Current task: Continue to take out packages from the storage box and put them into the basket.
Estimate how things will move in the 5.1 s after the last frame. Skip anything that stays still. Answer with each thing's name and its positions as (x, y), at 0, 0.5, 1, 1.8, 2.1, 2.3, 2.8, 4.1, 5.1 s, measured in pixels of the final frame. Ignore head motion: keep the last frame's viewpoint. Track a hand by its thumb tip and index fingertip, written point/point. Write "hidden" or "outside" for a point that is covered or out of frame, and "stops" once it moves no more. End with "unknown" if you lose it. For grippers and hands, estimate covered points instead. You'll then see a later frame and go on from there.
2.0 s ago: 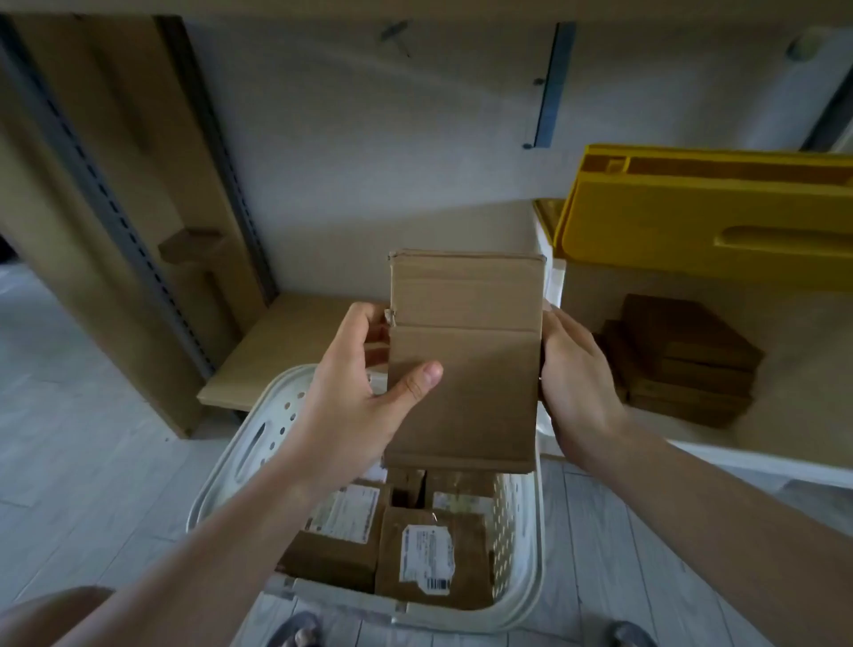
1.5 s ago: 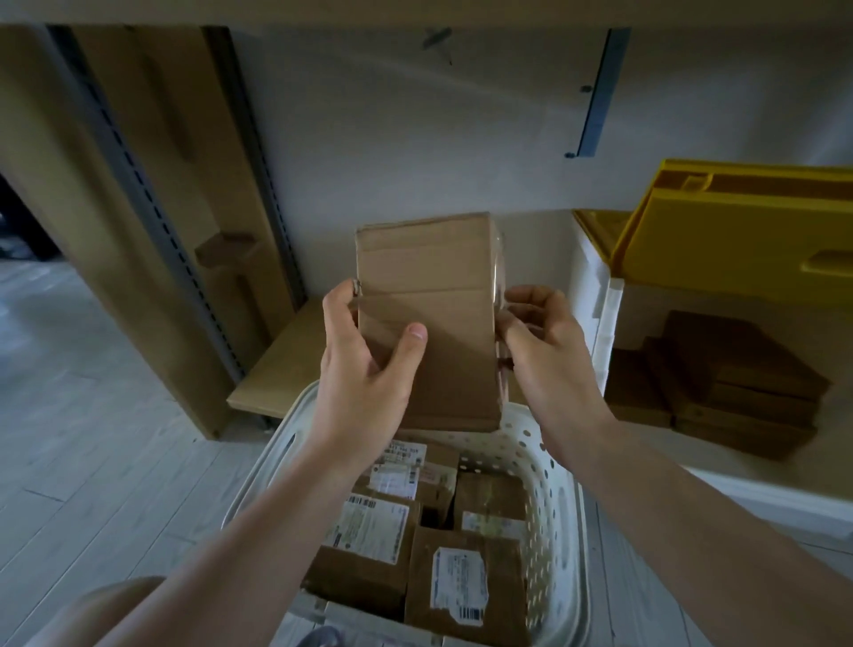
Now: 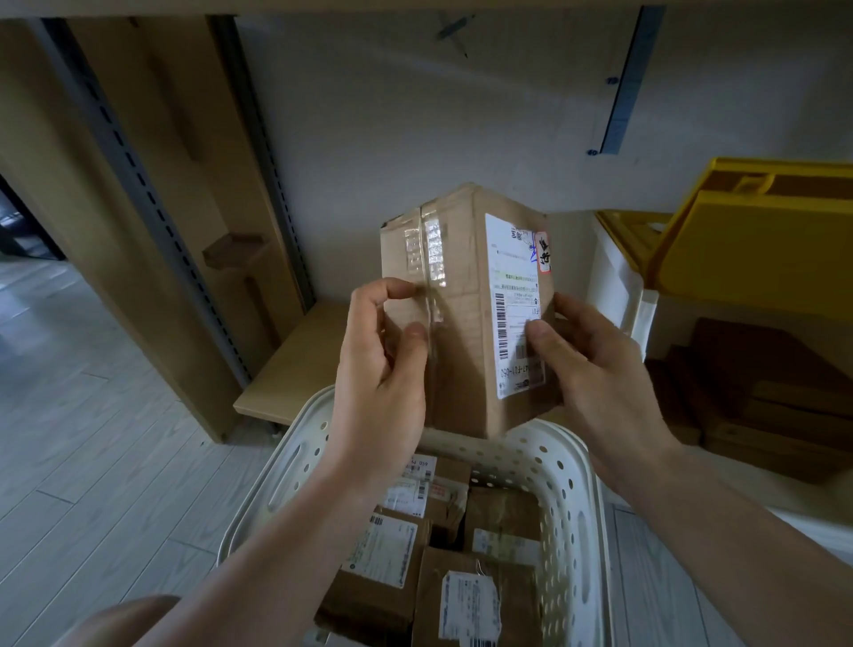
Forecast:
taped cardboard box with red-bordered sticker: (469, 310) (492, 313) (486, 313) (478, 294) (485, 314) (481, 308) (493, 314) (480, 329) (477, 392)
left hand: (420, 320)/(425, 295) (452, 327)/(436, 294) (429, 328)/(450, 301) (388, 288)/(379, 310) (420, 317)/(396, 298) (423, 324)/(383, 267) (441, 338)/(417, 350) (429, 333)/(420, 300) (449, 377)/(408, 318)
right hand: (532, 317)/(532, 291) (577, 313)/(557, 299) (559, 322)/(545, 304) (598, 305)/(609, 260) (614, 294)/(577, 283) (575, 342)/(548, 273) (573, 305)/(611, 238) (532, 335)/(550, 310) (514, 356)/(515, 339)

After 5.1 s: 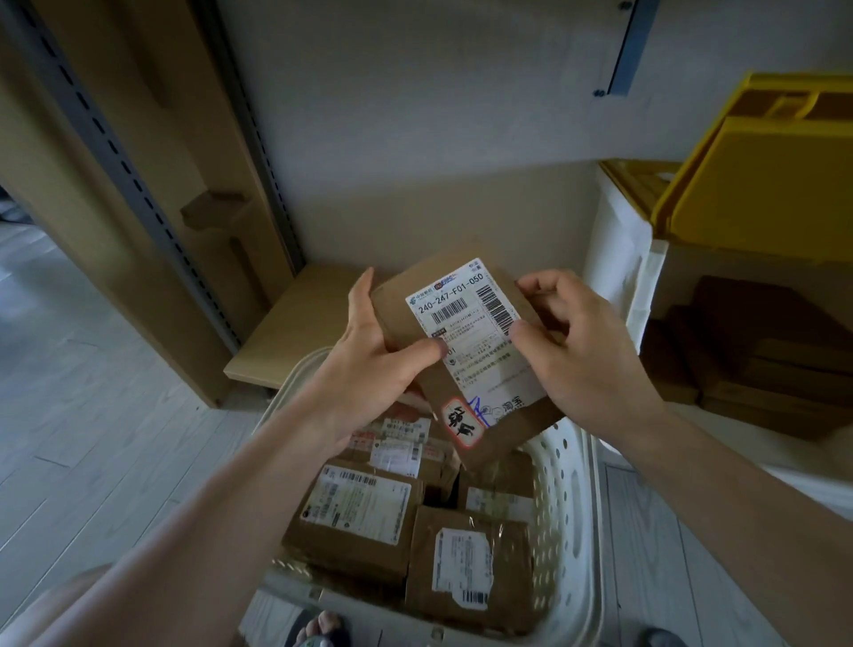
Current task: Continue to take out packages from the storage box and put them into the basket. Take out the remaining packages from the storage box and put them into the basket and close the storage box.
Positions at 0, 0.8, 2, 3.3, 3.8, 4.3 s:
taped cardboard box with red-bordered sticker: (471, 354) (474, 397) (489, 456) (515, 469) stops
left hand: (440, 338)/(396, 276) (442, 384)/(421, 387) (440, 448)/(435, 456) (524, 353)/(544, 370) (641, 323)/(634, 355) (644, 321)/(632, 362)
right hand: (510, 315)/(511, 296) (450, 465)/(484, 318) (495, 511)/(449, 390) (557, 425)/(543, 327) (689, 429)/(694, 344) (670, 402)/(665, 342)

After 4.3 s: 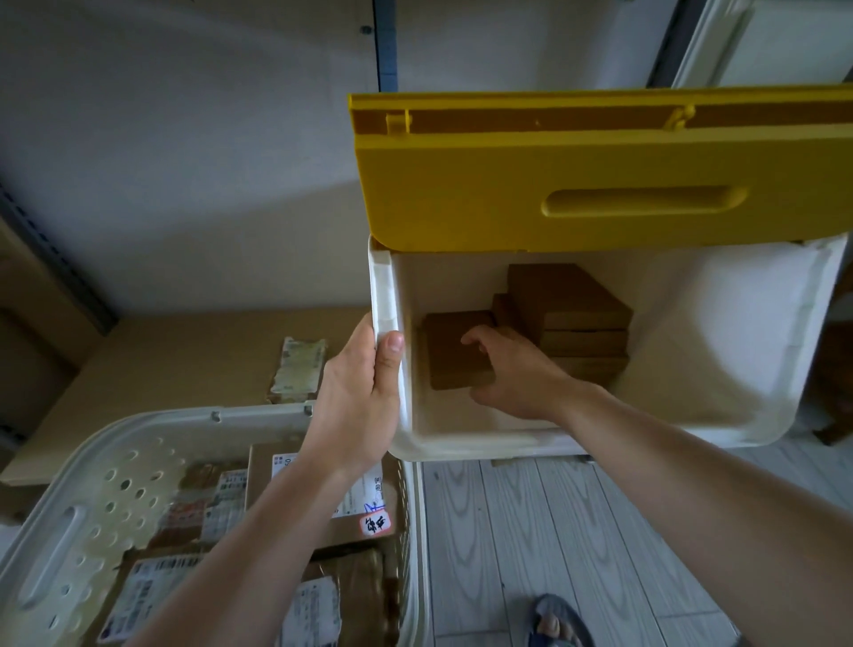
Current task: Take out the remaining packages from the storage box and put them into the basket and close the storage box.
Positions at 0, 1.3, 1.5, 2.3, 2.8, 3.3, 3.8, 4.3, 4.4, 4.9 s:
flat cardboard mailer with label and black writing: (456, 350) (453, 344) (448, 345) (477, 343) (502, 356) (520, 349) (364, 351) (201, 331) (156, 318) (112, 303)
left hand: (394, 328)/(389, 371) (394, 330)/(402, 360) (393, 331)/(400, 361) (407, 358)/(392, 364) (421, 440)/(420, 356) (393, 409)/(412, 348) (257, 438)/(210, 401) (152, 415)/outside (130, 407)/outside (45, 362)/(9, 301)
right hand: (471, 390)/(461, 335) (464, 349)/(478, 341) (461, 343)/(472, 337) (526, 349)/(502, 299) (572, 385)/(568, 314) (544, 365)/(567, 290) (426, 344)/(481, 280) (308, 349)/(348, 266) (281, 339)/(324, 257) (216, 314)/(243, 268)

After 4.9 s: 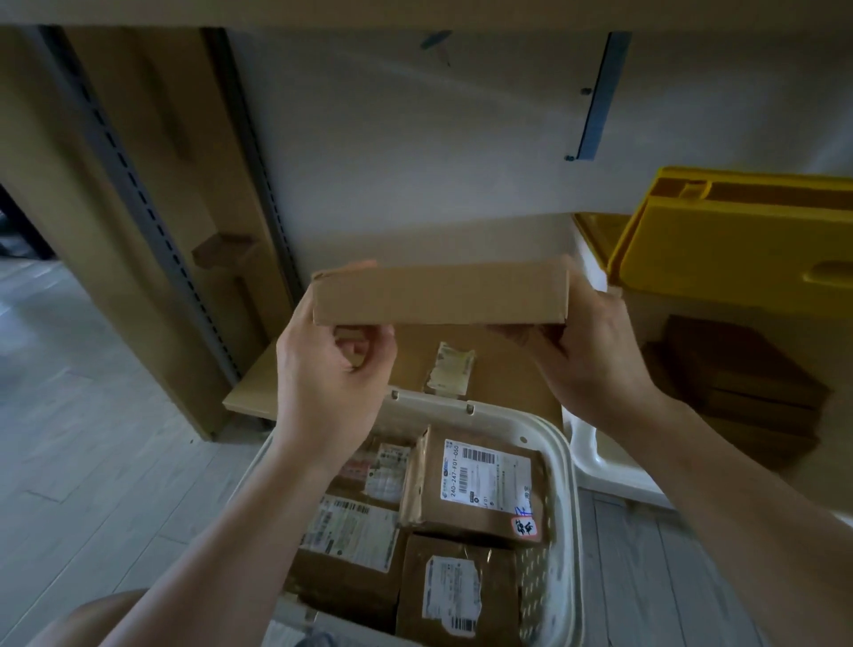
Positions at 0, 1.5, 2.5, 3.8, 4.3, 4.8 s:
flat cardboard mailer with label and black writing: (440, 293) (466, 299) (452, 311) (427, 298) (403, 285) (397, 296)
left hand: (384, 325)/(380, 281) (484, 339)/(449, 282) (432, 313)/(448, 282) (345, 292)/(319, 280) (313, 303)/(287, 328) (321, 308)/(305, 291)
right hand: (496, 314)/(514, 283) (489, 299)/(465, 284) (472, 320)/(497, 289) (509, 283)/(527, 248) (481, 281)/(513, 265) (469, 294)/(502, 241)

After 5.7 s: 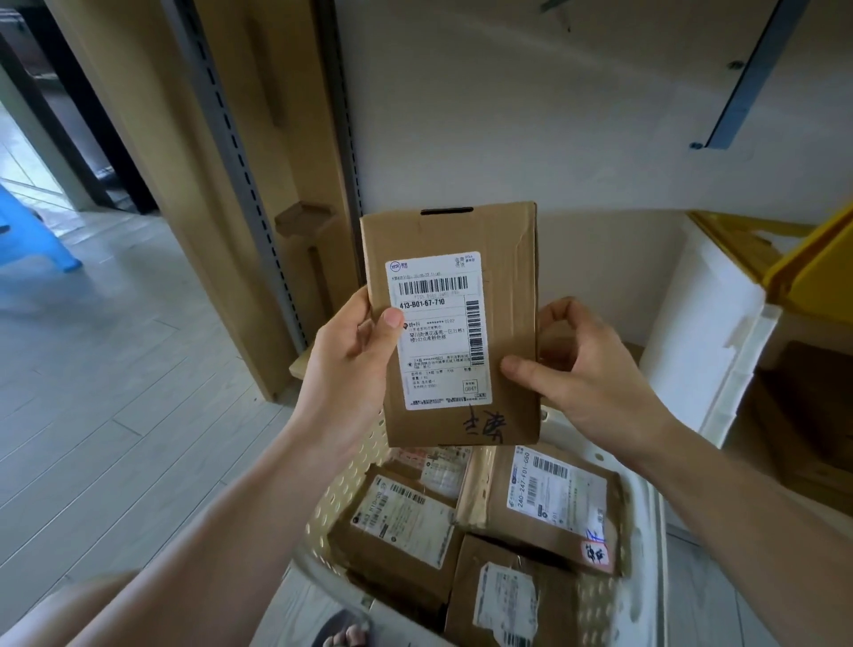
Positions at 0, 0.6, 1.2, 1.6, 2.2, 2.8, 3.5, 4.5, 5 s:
flat cardboard mailer with label and black writing: (453, 326) (422, 363) (425, 387) stops
flat cardboard mailer with thin pen scribble: (820, 387) (820, 387) (820, 387) (820, 387) (820, 387) (820, 387) (820, 387) outside outside
left hand: (394, 307)/(416, 286) (376, 347)/(384, 331) (390, 360)/(392, 365) (401, 368)/(401, 357) (446, 364)/(441, 328) (627, 358)/(636, 318) (785, 397)/(758, 385) (726, 383)/(731, 382) (730, 382)/(731, 382)
right hand: (502, 361)/(524, 336) (467, 369)/(469, 348) (463, 378)/(470, 385) (466, 396)/(478, 374) (513, 397)/(511, 353) (684, 417)/(698, 371) (835, 460)/outside outside outside

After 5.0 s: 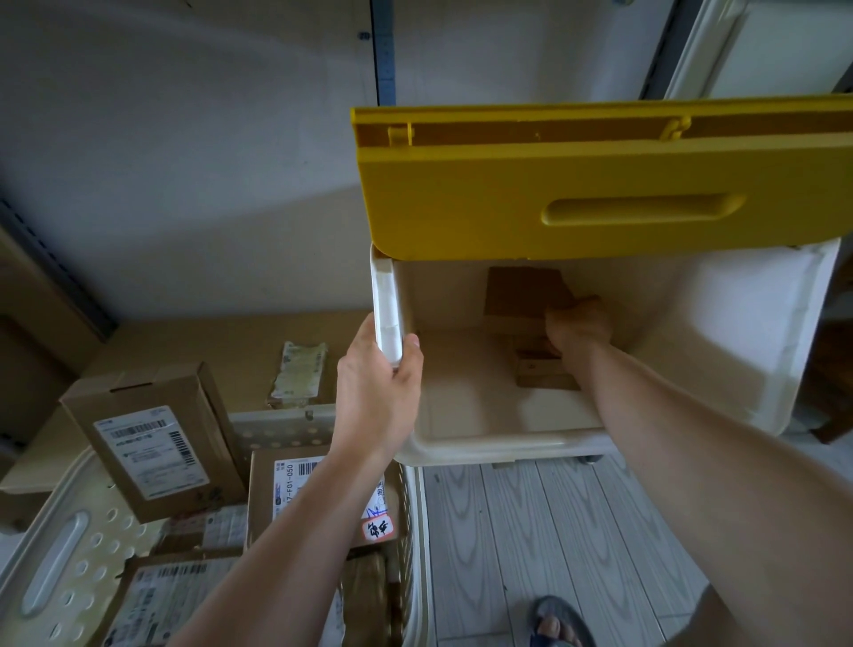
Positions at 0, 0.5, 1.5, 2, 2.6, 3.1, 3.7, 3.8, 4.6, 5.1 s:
flat cardboard mailer with thin pen scribble: (529, 302) (522, 304) (498, 357) (412, 354) (338, 345) (310, 318) (276, 291) (279, 295) (308, 296) (280, 319)
left hand: (404, 332)/(409, 331) (415, 327)/(404, 336) (373, 486)/(411, 414) (238, 471)/(205, 412) outside/(54, 414) outside/(1, 336) outside outside (28, 404)/(143, 313) outside/(115, 311)
right hand: (546, 306)/(559, 318) (556, 307)/(553, 309) (562, 372)/(562, 339) (464, 409)/(472, 369) (291, 378)/(293, 219) (223, 308)/(262, 228) (258, 293)/(291, 298) (263, 290)/(280, 302) (170, 340)/(151, 318) (158, 347)/(219, 301)

